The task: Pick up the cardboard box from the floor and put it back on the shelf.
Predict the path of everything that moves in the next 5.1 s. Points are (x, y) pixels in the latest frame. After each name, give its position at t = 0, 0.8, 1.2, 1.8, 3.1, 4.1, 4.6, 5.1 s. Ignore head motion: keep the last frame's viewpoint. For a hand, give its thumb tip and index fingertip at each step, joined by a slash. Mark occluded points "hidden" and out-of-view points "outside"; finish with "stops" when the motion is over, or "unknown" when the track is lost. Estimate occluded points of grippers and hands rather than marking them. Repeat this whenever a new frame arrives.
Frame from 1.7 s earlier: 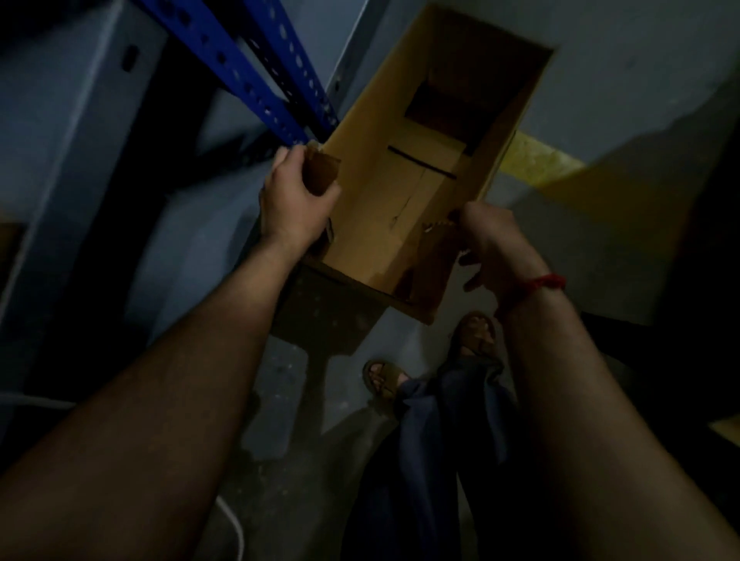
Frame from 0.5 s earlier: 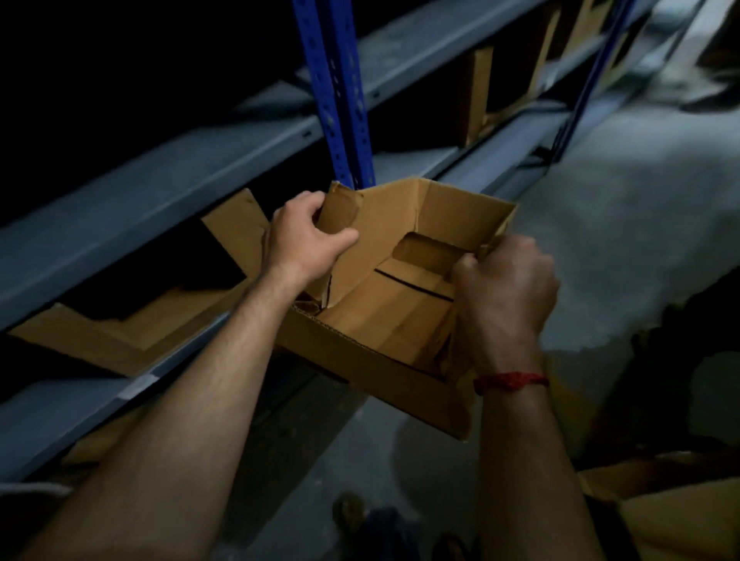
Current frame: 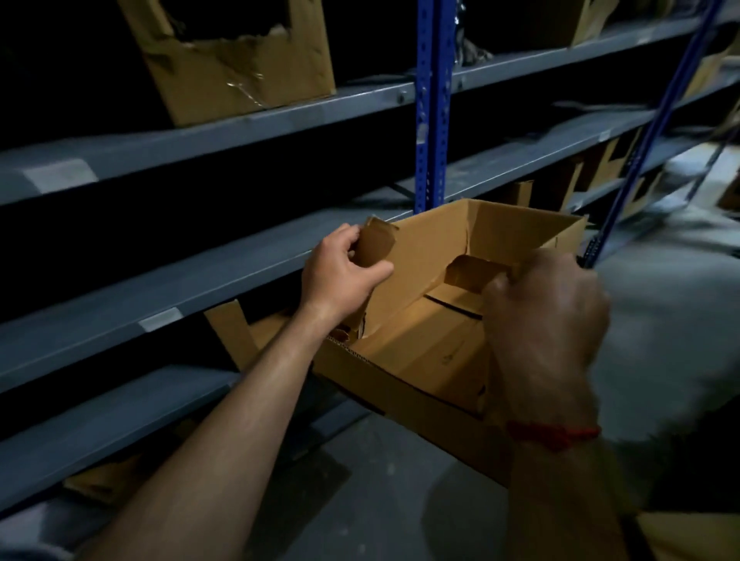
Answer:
narrow cardboard box with torn front: (439, 324) (163, 404) (135, 382) (115, 349) (140, 262) (155, 248) (146, 246) (146, 246)
left hand: (392, 262)/(379, 251) outside outside outside (37, 249)/(30, 258) (62, 224)/(41, 232) (19, 238)/outside (134, 303)/(123, 316)
right hand: (510, 270)/(512, 290) (167, 355)/(171, 386) (127, 310)/(129, 327) (136, 251)/(134, 211) (165, 190)/(186, 177) (162, 182)/(177, 183) (145, 180)/(178, 167) (200, 218)/(222, 206)

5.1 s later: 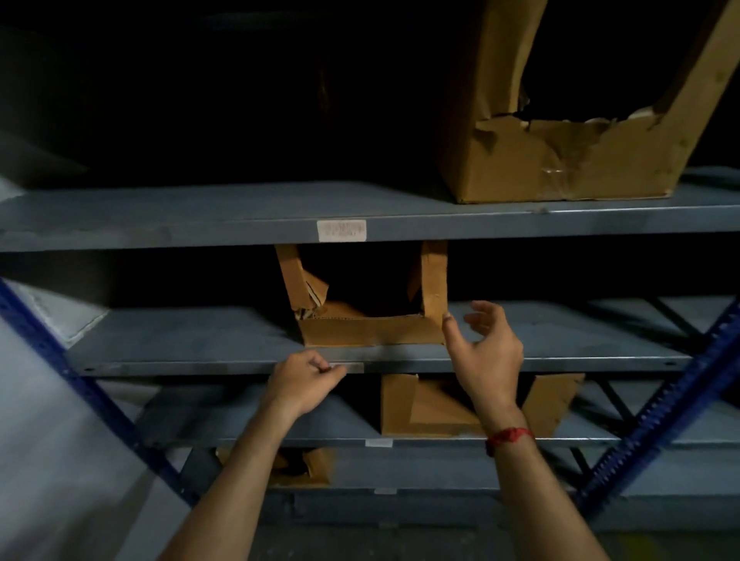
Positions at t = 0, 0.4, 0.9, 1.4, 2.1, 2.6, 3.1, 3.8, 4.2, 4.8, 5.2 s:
wide cardboard box with cut-out front: (462, 407) (462, 407) (462, 407) (467, 403) (467, 414) (466, 431) (451, 482) outside outside outside outside
left hand: (343, 368)/(329, 377) (393, 389)/(370, 383) (418, 399)/(379, 382) (424, 386)/(390, 374) (416, 393)/(381, 375) (410, 431)/(370, 405) (368, 512)/(322, 468) outside outside outside outside
right hand: (446, 314)/(470, 304) (514, 366)/(529, 363) (549, 410)/(575, 407) (540, 382)/(572, 373) (529, 393)/(572, 381) (539, 441)/(589, 432) (531, 555)/(612, 547) outside outside unknown

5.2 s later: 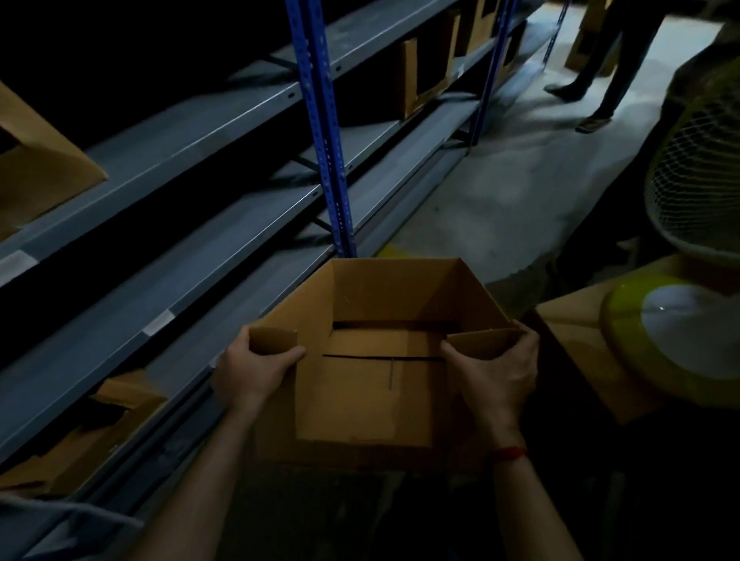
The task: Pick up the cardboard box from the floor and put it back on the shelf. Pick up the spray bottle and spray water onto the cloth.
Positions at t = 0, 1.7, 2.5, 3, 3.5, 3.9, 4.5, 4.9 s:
wide cardboard box with cut-out front: (387, 364) (399, 268) (411, 254) (405, 185) (405, 185) hidden hidden hidden
left hand: (307, 348)/(271, 335) (354, 292)/(339, 274) (360, 279)/(343, 260) (368, 187)/(352, 164) (330, 41)/(302, 4) outside outside outside
right hand: (442, 344)/(515, 320) (418, 318)/(448, 314) (398, 300)/(428, 294) (391, 179)/(408, 170) (360, 21)/(377, 2) outside outside outside

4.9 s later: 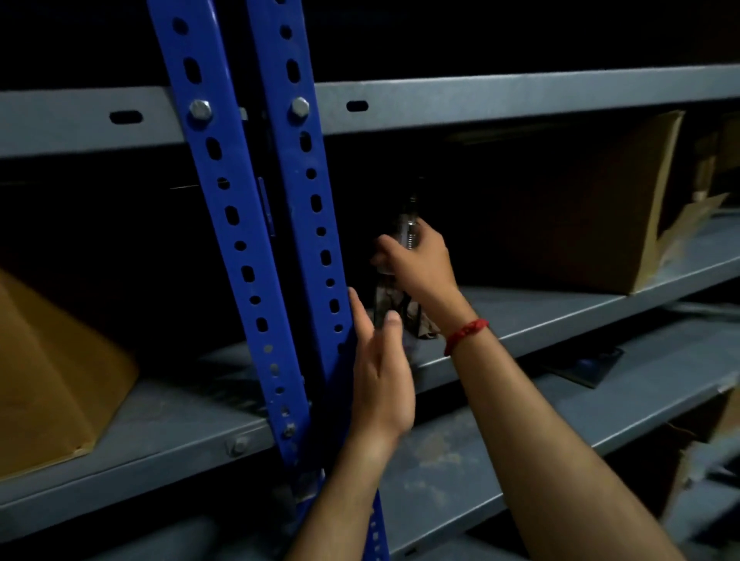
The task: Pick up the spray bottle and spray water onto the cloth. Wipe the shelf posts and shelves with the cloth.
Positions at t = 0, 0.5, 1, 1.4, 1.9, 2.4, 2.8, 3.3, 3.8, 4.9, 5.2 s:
clear spray bottle with black trigger: (405, 266) (539, 347) (559, 457) (572, 506) (580, 520) (584, 521) (567, 506) (503, 272) (465, 268) (445, 287) (445, 287)
crumpled grey-brown cloth: (421, 322) (438, 300) (434, 326) (426, 338) (438, 352) (441, 351) (435, 357) (421, 302) (407, 309) (346, 496) (276, 558)
left hand: (390, 309)/(351, 281) (471, 318)/(414, 288) (441, 349)/(436, 298) (449, 336)/(406, 290) (423, 340)/(420, 309) (412, 320)/(424, 305) (408, 323)/(420, 308) (400, 272)/(414, 262) (394, 286)/(405, 275) (306, 440)/(305, 406) (245, 507)/(257, 482)
right hand: (377, 239)/(386, 232) (496, 284)/(497, 270) (487, 381)/(470, 350) (497, 445)/(499, 451) (520, 442)/(522, 459) (518, 450)/(519, 461) (500, 423)/(510, 440) (492, 181)/(491, 193) (445, 182)/(443, 192) (378, 466)/(334, 438) (302, 524)/(268, 495)

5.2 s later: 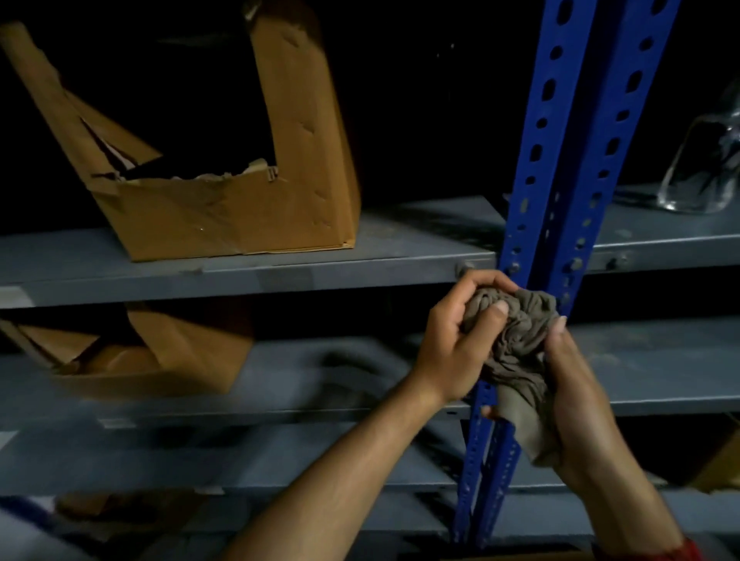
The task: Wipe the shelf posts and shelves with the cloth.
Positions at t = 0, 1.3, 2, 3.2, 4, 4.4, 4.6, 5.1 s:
crumpled grey-brown cloth: (518, 347) (479, 395) (473, 453) (478, 415) (477, 472) (479, 424) (480, 454) (477, 420)
left hand: (496, 305)/(506, 291) (391, 429)/(395, 412) (441, 472)/(449, 435) (394, 500)/(405, 464) (380, 487)/(398, 468) (380, 491)/(398, 468) stops
right hand: (562, 324)/(507, 306) (441, 407)/(461, 392) (461, 464)/(466, 458) (470, 414)/(473, 410) (464, 475)/(473, 465) (473, 430)/(483, 416) (470, 459)/(475, 453) (470, 422)/(481, 416)

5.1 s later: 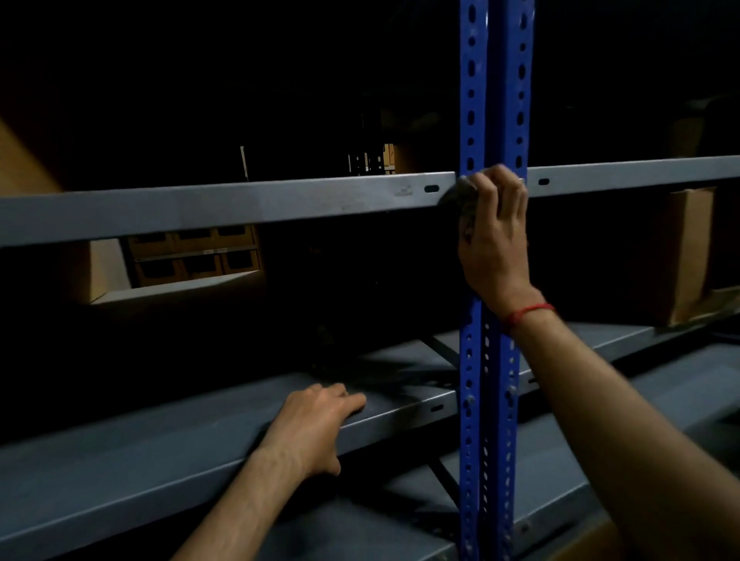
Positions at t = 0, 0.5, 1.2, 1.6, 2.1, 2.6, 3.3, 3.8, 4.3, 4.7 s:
crumpled grey-brown cloth: (465, 199) (475, 359) (473, 371) (462, 203) (467, 363) (465, 235) (351, 418) (292, 445) (419, 395) (179, 463)
left hand: (337, 460)/(361, 402) (338, 460)/(360, 403) (338, 459)/(361, 401) (337, 456)/(359, 402) (338, 461)/(357, 404) (338, 451)/(359, 399) (284, 489)/(291, 408) (193, 539)/(192, 472) (201, 533)/(197, 467) (126, 537)/(131, 469)
right hand: (455, 217)/(470, 178) (462, 377)/(458, 353) (458, 404)/(456, 365) (461, 217)/(468, 185) (452, 391)/(456, 360) (461, 256)/(462, 221) (341, 466)/(344, 423) (249, 481)/(253, 444) (413, 420)/(417, 393) (181, 503)/(174, 455)

